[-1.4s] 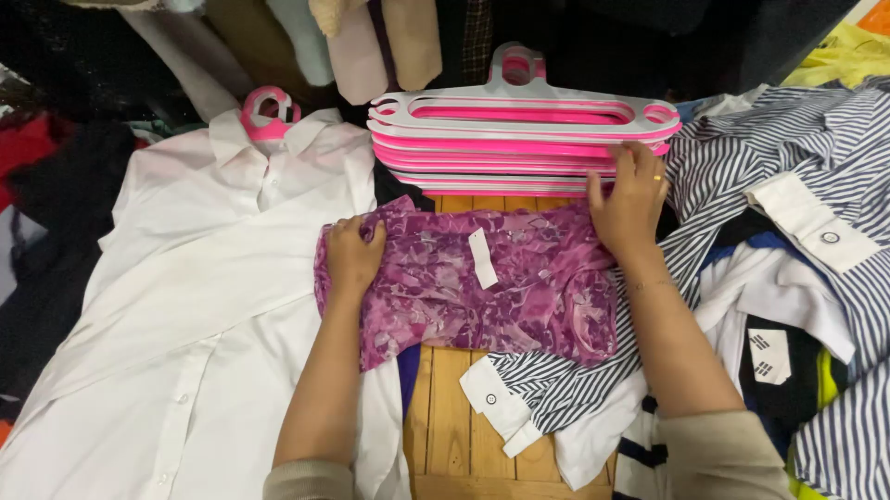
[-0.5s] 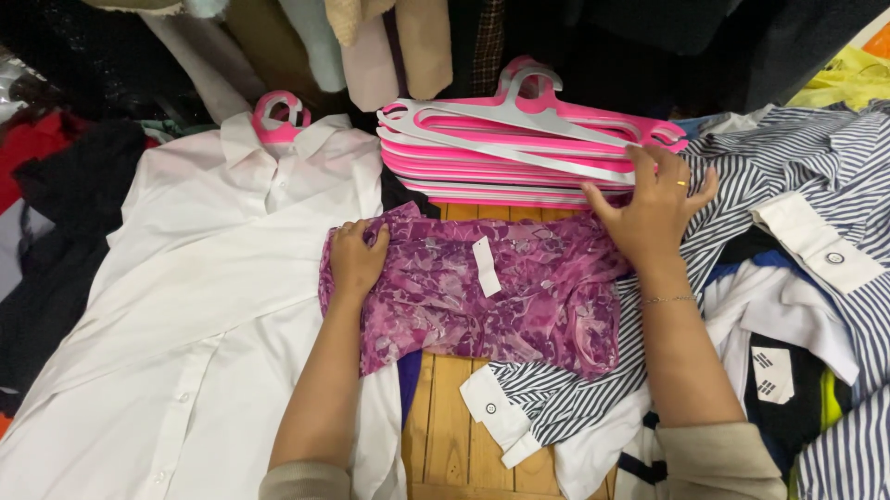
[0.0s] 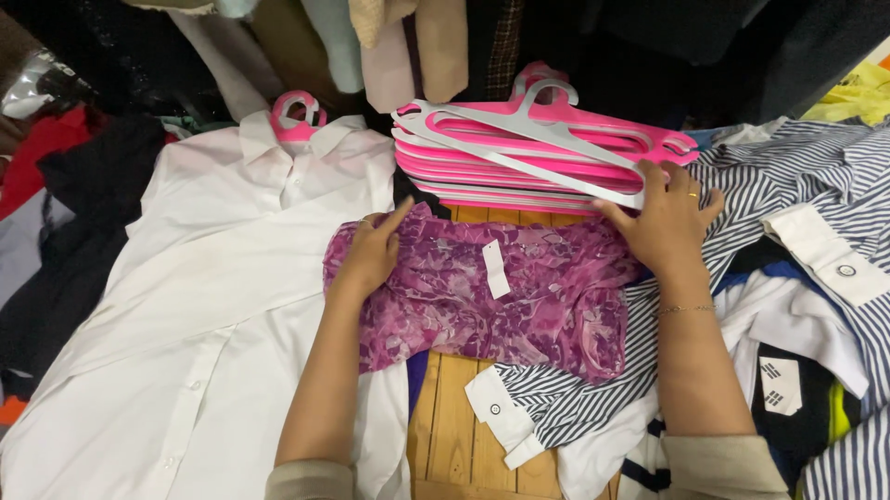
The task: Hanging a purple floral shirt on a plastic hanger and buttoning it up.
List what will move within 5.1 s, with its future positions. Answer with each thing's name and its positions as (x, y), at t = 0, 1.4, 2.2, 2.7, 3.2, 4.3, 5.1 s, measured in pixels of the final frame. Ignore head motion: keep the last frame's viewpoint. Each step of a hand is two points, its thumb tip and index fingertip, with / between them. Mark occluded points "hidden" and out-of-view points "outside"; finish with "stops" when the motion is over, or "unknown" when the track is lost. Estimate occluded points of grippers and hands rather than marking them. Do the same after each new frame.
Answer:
white plastic hanger: (531, 139) (508, 207) (474, 201) (462, 213) (455, 201) (469, 220) (465, 223)
left hand: (394, 237)/(409, 198) (432, 261)/(450, 195) (416, 272)/(404, 190) (425, 264)/(406, 190) (429, 254)/(395, 196) (419, 263)/(414, 200) (431, 269)/(420, 205)
right hand: (597, 203)/(641, 160) (602, 253)/(623, 177) (554, 254)/(586, 198) (548, 261)/(569, 198) (598, 198)/(603, 201) (635, 194)/(637, 173) (514, 287)/(509, 282)

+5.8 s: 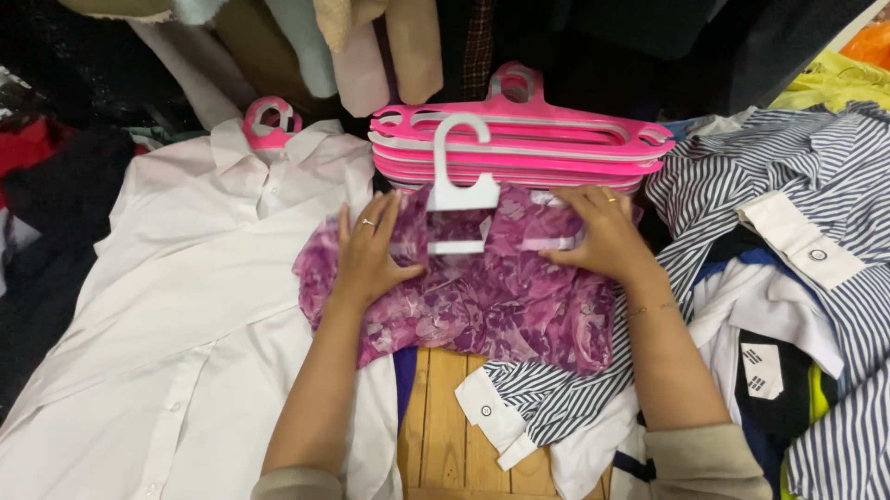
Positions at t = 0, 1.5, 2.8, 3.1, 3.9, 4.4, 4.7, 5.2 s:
purple floral shirt: (466, 285) (437, 251) (452, 264) (454, 267) (455, 247) (456, 250) (451, 256) (453, 249)
white plastic hanger: (462, 208) (479, 158) (474, 192) stops
left hand: (417, 273)/(400, 193) (209, 211)/(184, 179) (342, 244)/(330, 257) (339, 266)/(300, 311) (353, 265)/(316, 203) (336, 244)/(309, 195) (287, 220)/(259, 190) (287, 200)/(269, 187)
right hand: (549, 260)/(552, 194) (565, 229)/(582, 175) (563, 259)/(568, 250) (557, 331)/(589, 313) (568, 261)/(591, 219) (541, 300)/(541, 285) (579, 240)/(573, 236) (607, 223)/(598, 235)

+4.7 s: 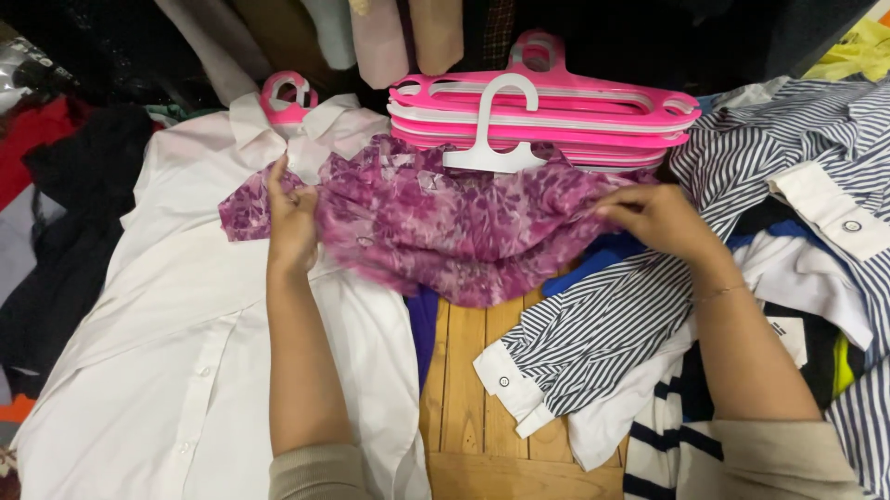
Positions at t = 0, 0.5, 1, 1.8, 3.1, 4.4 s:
purple floral shirt: (470, 229) (473, 221) (478, 218) (490, 269) (484, 256) (481, 252)
left hand: (307, 192)/(279, 162) (308, 170)/(290, 158) (484, 273)/(482, 247) (502, 327)/(489, 325) (471, 291)/(461, 291) (466, 300)/(469, 280)
right hand: (600, 212)/(594, 209) (630, 195)/(621, 207) (613, 214)/(615, 210) (527, 319)/(524, 312) (470, 320)/(482, 299) (478, 298)/(475, 300)

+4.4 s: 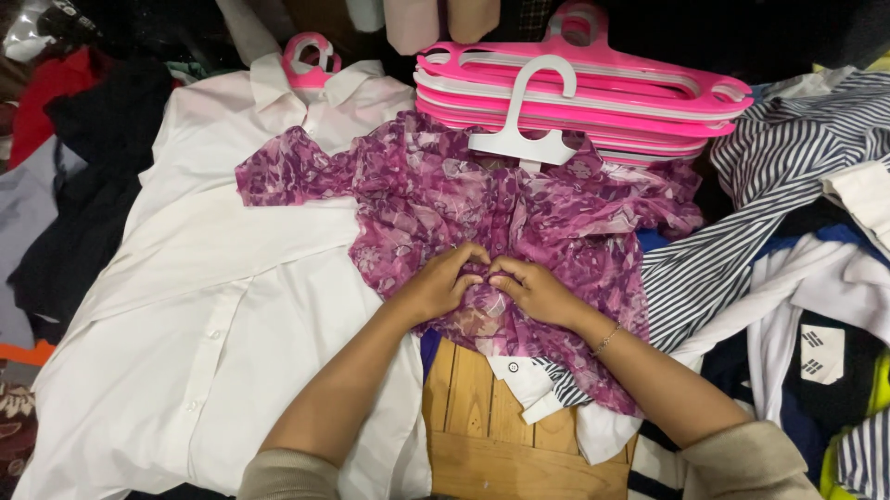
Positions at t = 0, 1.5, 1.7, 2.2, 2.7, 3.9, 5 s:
left hand: (481, 281)/(486, 261) (464, 310)/(460, 269) (464, 284)/(458, 281) (484, 276)/(474, 258) (478, 278)/(471, 266) (476, 280)/(475, 268) (432, 238)/(449, 219)
right hand: (493, 280)/(490, 282) (503, 315)/(520, 335) (497, 286)/(502, 295) (488, 274)/(496, 261) (489, 279)/(490, 269) (488, 278)/(481, 277) (517, 259)/(526, 279)

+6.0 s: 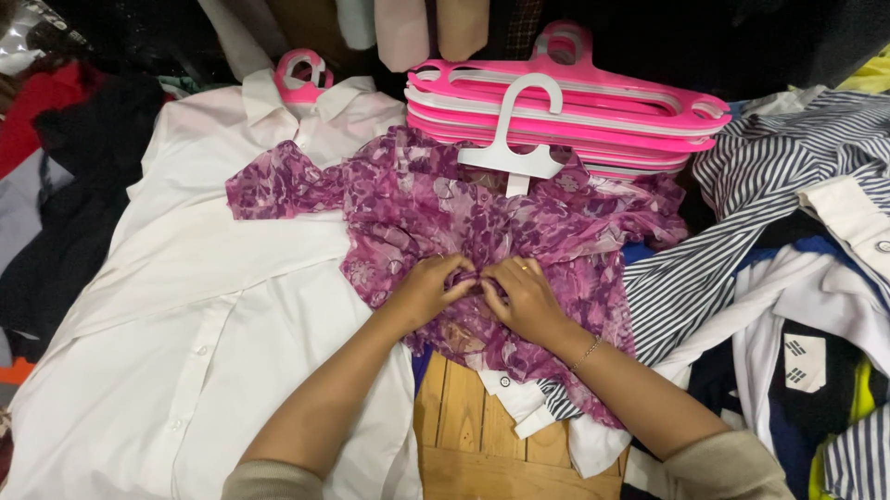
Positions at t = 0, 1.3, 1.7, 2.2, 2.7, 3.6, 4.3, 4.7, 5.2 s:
left hand: (466, 291)/(469, 277) (463, 295)/(469, 281) (452, 284)/(458, 269) (464, 275)/(454, 265) (463, 282)/(473, 254) (463, 282)/(471, 266) (444, 266)/(447, 247) (463, 275)/(457, 257) (464, 286)/(467, 244)
right hand: (485, 286)/(484, 279) (480, 290)/(479, 280) (492, 283)/(493, 278) (485, 279)/(489, 265) (484, 278)/(483, 269) (481, 276)/(477, 269) (500, 263)/(505, 257) (479, 274)/(480, 265) (476, 282)/(481, 270)

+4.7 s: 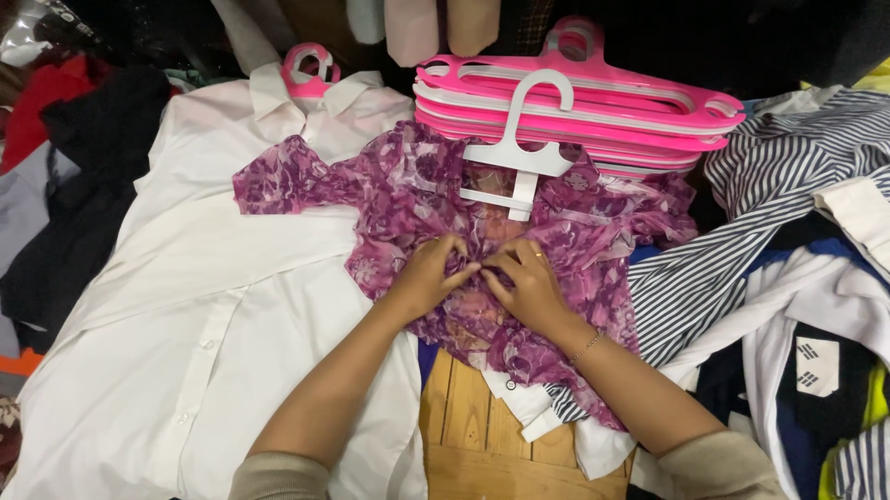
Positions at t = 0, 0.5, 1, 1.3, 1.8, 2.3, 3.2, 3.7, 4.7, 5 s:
left hand: (469, 272)/(463, 255) (471, 283)/(474, 241) (461, 286)/(483, 237) (456, 271)/(465, 233) (440, 267)/(432, 210) (358, 204)/(354, 173) (272, 218)/(252, 202) (441, 254)/(441, 260) (440, 251)/(444, 261) (458, 263)/(459, 247)
right hand: (486, 272)/(486, 263) (482, 279)/(487, 268) (490, 275)/(482, 266) (488, 276)/(482, 268) (507, 244)/(508, 236) (593, 206)/(607, 172) (610, 194)/(609, 162) (615, 195)/(600, 175) (520, 284)/(520, 283) (542, 252)/(534, 263)

